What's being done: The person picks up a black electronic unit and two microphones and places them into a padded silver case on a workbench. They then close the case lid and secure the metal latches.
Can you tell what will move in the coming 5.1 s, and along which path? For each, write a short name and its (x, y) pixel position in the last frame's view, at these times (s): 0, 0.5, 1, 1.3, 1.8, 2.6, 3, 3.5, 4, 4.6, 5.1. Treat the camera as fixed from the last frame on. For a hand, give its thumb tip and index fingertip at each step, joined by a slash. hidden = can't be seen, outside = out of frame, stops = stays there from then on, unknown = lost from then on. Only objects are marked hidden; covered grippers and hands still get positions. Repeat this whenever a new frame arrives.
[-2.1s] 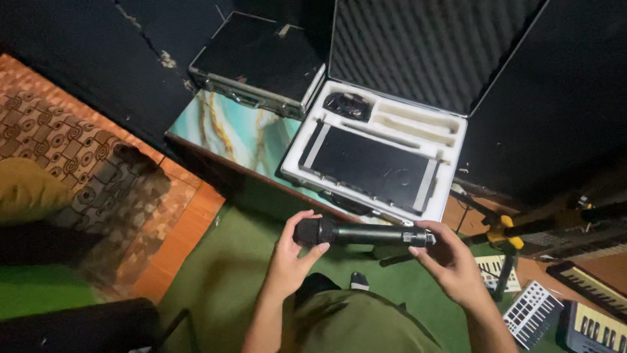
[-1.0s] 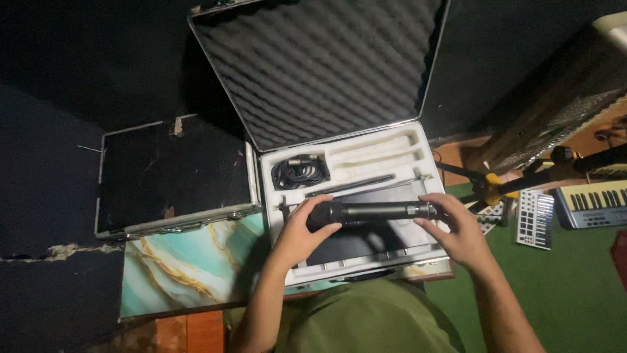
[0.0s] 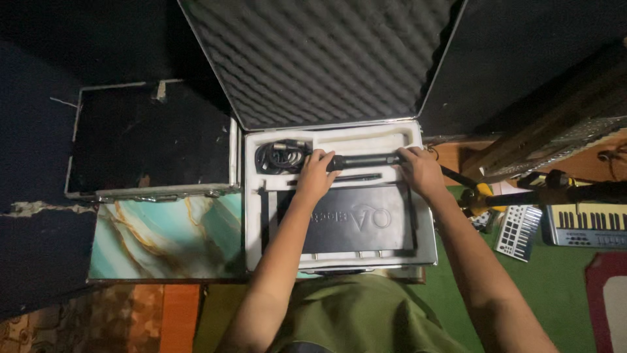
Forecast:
left hand: (338, 174)/(333, 154) (338, 172)/(331, 156) (338, 167)/(333, 158) (336, 165)/(333, 156) (344, 170)/(334, 158) (332, 171)/(337, 158) (332, 172)/(336, 156) (340, 178)/(337, 157) (346, 179)/(337, 158) (347, 182)/(337, 159) (337, 204)/(330, 178)
right hand: (396, 168)/(399, 153) (397, 162)/(399, 152) (402, 167)/(397, 148) (401, 173)/(396, 154) (384, 171)/(393, 152) (394, 171)/(390, 153) (389, 174)/(389, 153) (384, 177)/(385, 156) (384, 174)/(392, 155) (385, 176)/(394, 154) (426, 215)/(435, 184)

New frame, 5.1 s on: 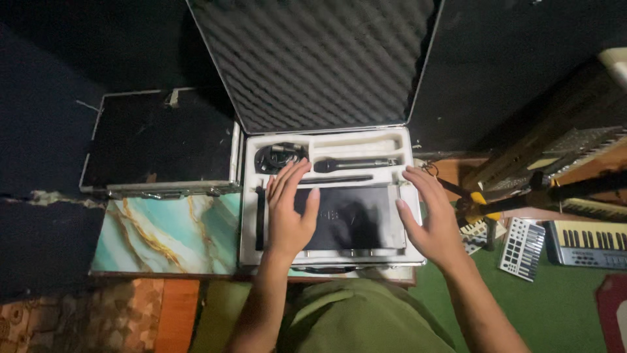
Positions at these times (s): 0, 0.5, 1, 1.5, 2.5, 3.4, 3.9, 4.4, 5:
left hand: (315, 190)/(309, 166) (263, 226)/(266, 200) (339, 285)/(355, 265) outside outside outside outside outside outside
right hand: (398, 202)/(406, 174) (375, 260)/(390, 233) outside outside outside outside outside outside outside

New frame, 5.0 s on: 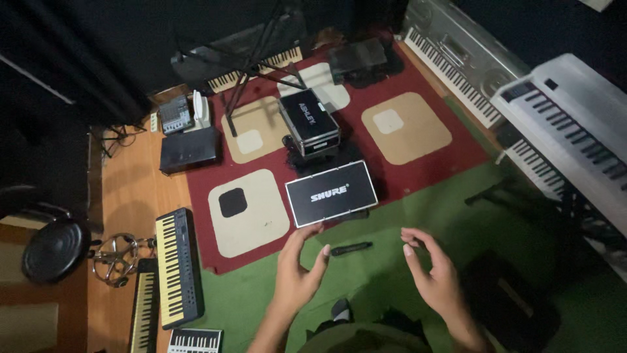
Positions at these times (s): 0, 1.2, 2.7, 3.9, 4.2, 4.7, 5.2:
black wireless microphone: (351, 248) (351, 248) (390, 207) (372, 198) (367, 190) (366, 170) (360, 171)
left hand: (328, 250)/(320, 227) (349, 156)/(339, 142) (369, 199)/(365, 192) (348, 175)/(348, 177) (338, 160)/(338, 162) (338, 146)/(338, 146) (332, 156)/(329, 148)
right hand: (407, 250)/(407, 233) (409, 161)/(409, 149) (402, 191)/(403, 184) (389, 179)/(386, 171) (389, 175)/(386, 164) (398, 157)/(399, 146) (400, 150)/(401, 141)

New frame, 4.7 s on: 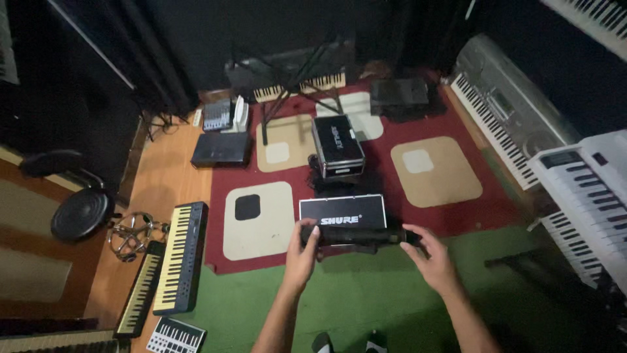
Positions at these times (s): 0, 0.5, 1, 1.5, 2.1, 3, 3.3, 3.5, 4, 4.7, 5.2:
black wireless microphone: (360, 235) (353, 245) (354, 246) (359, 274) outside outside outside outside outside hidden hidden
left hand: (317, 225)/(317, 221) (300, 253)/(298, 236) (299, 257)/(295, 235) (305, 306)/(287, 281) outside outside unknown
right hand: (402, 246)/(404, 227) (405, 244)/(407, 226) (414, 242)/(406, 230) (416, 252)/(406, 238) outside outside outside outside outside unknown

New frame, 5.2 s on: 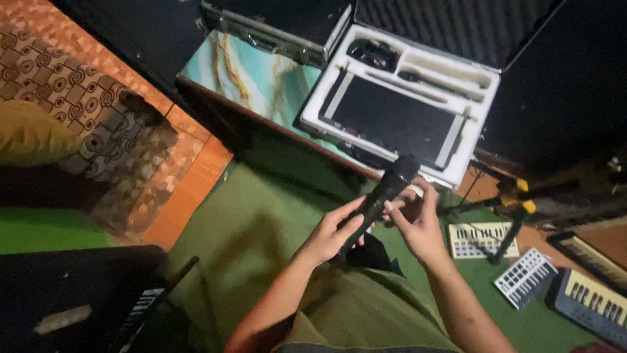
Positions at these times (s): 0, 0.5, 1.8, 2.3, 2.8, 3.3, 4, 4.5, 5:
black wireless microphone: (375, 205) (409, 104) outside outside (467, 3) (472, 3) (468, 12) stops
left hand: (363, 219)/(370, 196) (380, 136)/(386, 121) (404, 13)/outside (423, 19)/(425, 6) (433, 24)/(436, 12) stops
right hand: (389, 208)/(409, 180) (423, 121)/(440, 88) (454, 53)/(480, 42) (473, 39)/(492, 22) (478, 40)/(494, 25) (479, 37)/(493, 22) (486, 46)/(487, 36) (489, 52)/(488, 40) (487, 47)/(483, 31)

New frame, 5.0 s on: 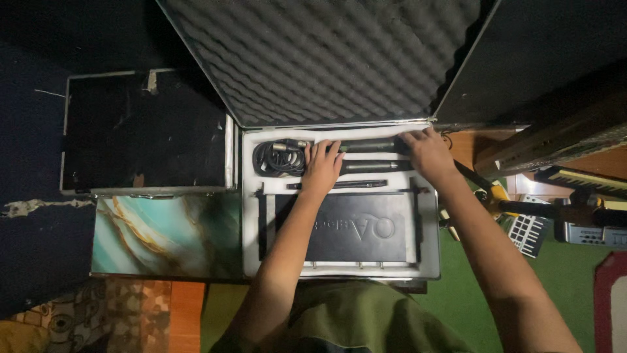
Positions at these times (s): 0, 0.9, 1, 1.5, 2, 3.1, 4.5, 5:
black wireless microphone: (373, 146) (364, 163) (364, 163) (364, 163) (364, 163) (364, 163) hidden hidden
foam-padded lid of the silver case: (331, 49) (331, 49) (331, 49) (331, 49) (331, 49) (320, 18) (332, 183) (332, 190)
left hand: (343, 155)/(338, 141) (310, 234)/(300, 208) (308, 239)/(298, 213) (306, 235)/(295, 209) (288, 122)/(257, 75) outside (282, 311)/(269, 276) (299, 303)/(301, 257)
right hand: (416, 152)/(402, 132) (373, 243)/(386, 214) (372, 244)/(385, 215) (368, 240)/(379, 214) (372, 113)/(391, 64) outside (365, 309)/(369, 275) (368, 294)/(335, 268)

